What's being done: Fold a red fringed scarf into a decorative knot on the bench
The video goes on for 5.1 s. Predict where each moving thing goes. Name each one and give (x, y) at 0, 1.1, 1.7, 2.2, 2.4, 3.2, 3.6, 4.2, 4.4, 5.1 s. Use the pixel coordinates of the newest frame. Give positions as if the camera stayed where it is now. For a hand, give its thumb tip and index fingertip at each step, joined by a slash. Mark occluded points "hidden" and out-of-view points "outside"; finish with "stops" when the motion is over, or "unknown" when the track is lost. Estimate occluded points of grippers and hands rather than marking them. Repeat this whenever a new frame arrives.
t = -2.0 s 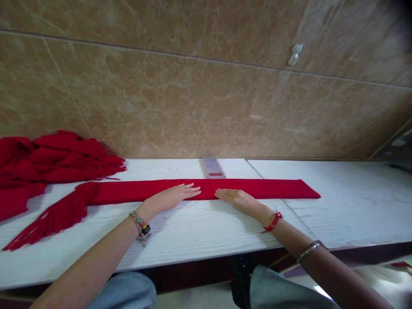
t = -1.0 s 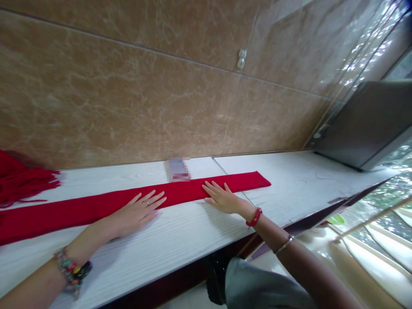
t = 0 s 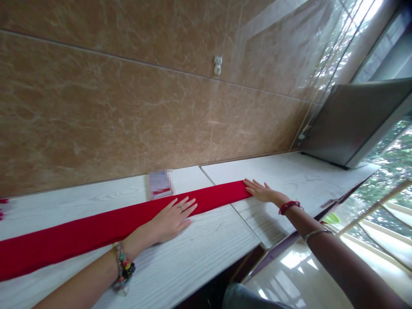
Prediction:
long folded red fringed scarf: (153, 212) (171, 212) (172, 213) (163, 216) (164, 217) (154, 225) (157, 223) (144, 232) (145, 233) (156, 225)
left hand: (193, 222)/(198, 207) (10, 303)/(46, 259) outside outside outside outside outside unknown
right hand: (249, 189)/(242, 186) (47, 288)/(48, 262) (52, 290)/(52, 261) (16, 302)/(18, 273) outside/(9, 290) outside outside outside outside outside

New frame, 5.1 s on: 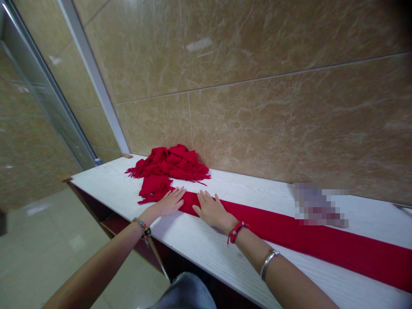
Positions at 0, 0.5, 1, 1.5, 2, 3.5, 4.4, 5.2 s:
long folded red fringed scarf: (299, 234) (293, 236) (279, 232) (272, 230) (272, 230) (276, 224) (272, 226) (277, 225)
left hand: (183, 202)/(186, 193) (170, 210)/(174, 199) (144, 196)/(147, 187) (160, 181)/(162, 174) (159, 189)/(162, 182) (210, 213)/(216, 201) (301, 236)/(309, 224) (318, 246)/(321, 231)
right hand: (194, 208)/(198, 195) (203, 222)/(203, 206) (182, 215)/(186, 198) (174, 217)/(176, 205) (176, 221)/(177, 207) (252, 223)/(247, 207) outside outside

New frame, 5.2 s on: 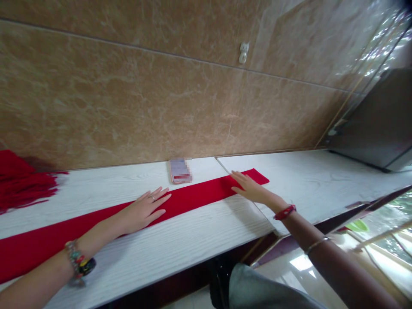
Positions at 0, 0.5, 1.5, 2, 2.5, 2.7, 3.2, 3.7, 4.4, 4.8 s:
long folded red fringed scarf: (161, 206) (162, 206) (166, 207) (165, 207) (166, 207) (165, 206) (165, 207) (159, 209) (158, 209) (154, 213)
left hand: (166, 212)/(172, 197) (176, 220)/(185, 204) (174, 217)/(179, 216) (173, 217)/(177, 215) (177, 222)/(180, 222) (178, 222)/(182, 221) (179, 220)/(178, 223) (186, 212)/(187, 212) (196, 216)/(199, 202) (234, 208)/(236, 195)
right hand: (233, 188)/(230, 176) (214, 209)/(207, 193) (210, 211)/(201, 210) (208, 208)/(203, 208) (210, 213)/(210, 216) (210, 213)/(208, 215) (210, 212)/(210, 216) (206, 226)/(195, 204) (242, 201)/(238, 178) (256, 195)/(246, 191)

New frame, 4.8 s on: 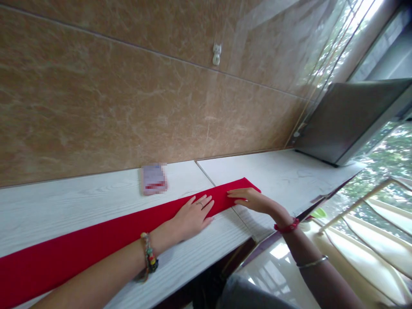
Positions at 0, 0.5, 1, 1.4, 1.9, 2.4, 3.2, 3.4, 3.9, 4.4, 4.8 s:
long folded red fringed scarf: (122, 233) (133, 227) (133, 228) (126, 232) (128, 232) (126, 233) (132, 228) (131, 228) (132, 227) (130, 229) (129, 230)
left hand: (213, 219)/(215, 203) (209, 215)/(219, 205) (214, 220)/(222, 209) unknown
right hand: (235, 201)/(226, 197) (242, 198)/(234, 197) (231, 196)/(226, 184) (248, 192)/(242, 185) (240, 191)/(234, 187) (248, 194)/(239, 191) (257, 194)/(251, 196) (261, 194)/(253, 197) (228, 193)/(224, 182) (246, 184)/(244, 174) (240, 192)/(235, 184)

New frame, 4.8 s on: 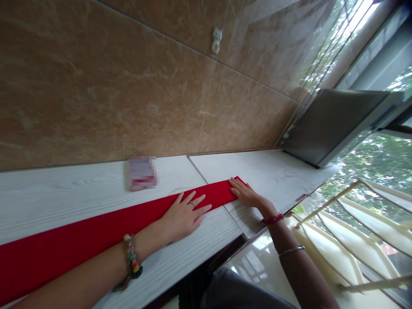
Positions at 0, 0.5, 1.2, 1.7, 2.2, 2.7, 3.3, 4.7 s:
long folded red fringed scarf: (109, 229) (88, 242) (31, 273) (38, 269) (36, 270) (30, 275) (42, 271) (101, 237)
left hand: (204, 218)/(212, 207) (148, 257)/(152, 222) outside/(11, 276) (17, 301)/(67, 266) (2, 300)/(52, 272) outside/(31, 294) outside/(65, 261) (119, 245)/(124, 219)
right hand: (232, 189)/(227, 181) (175, 213)/(169, 194) (82, 277)/(66, 265) (101, 267)/(94, 266) (111, 263)/(103, 262) (107, 271)/(103, 267) (77, 282)/(72, 247) (186, 211)/(181, 198)

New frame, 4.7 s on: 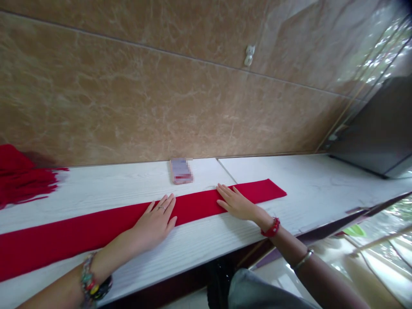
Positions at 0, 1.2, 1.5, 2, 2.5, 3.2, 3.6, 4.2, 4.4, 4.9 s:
long folded red fringed scarf: (161, 212) (164, 211) (150, 218) (125, 228) (115, 230) (117, 230) (113, 229) (132, 224) (106, 232) (121, 225)
left hand: (174, 219)/(174, 202) (216, 210)/(212, 193) (162, 229)/(159, 207) (81, 255)/(91, 230) outside outside outside outside outside outside
right hand: (220, 203)/(215, 192) (228, 195)/(223, 182) (205, 214)/(201, 197) (122, 248)/(121, 223) (68, 260)/(74, 230) (32, 281)/(33, 256) (31, 283)/(33, 257) unknown

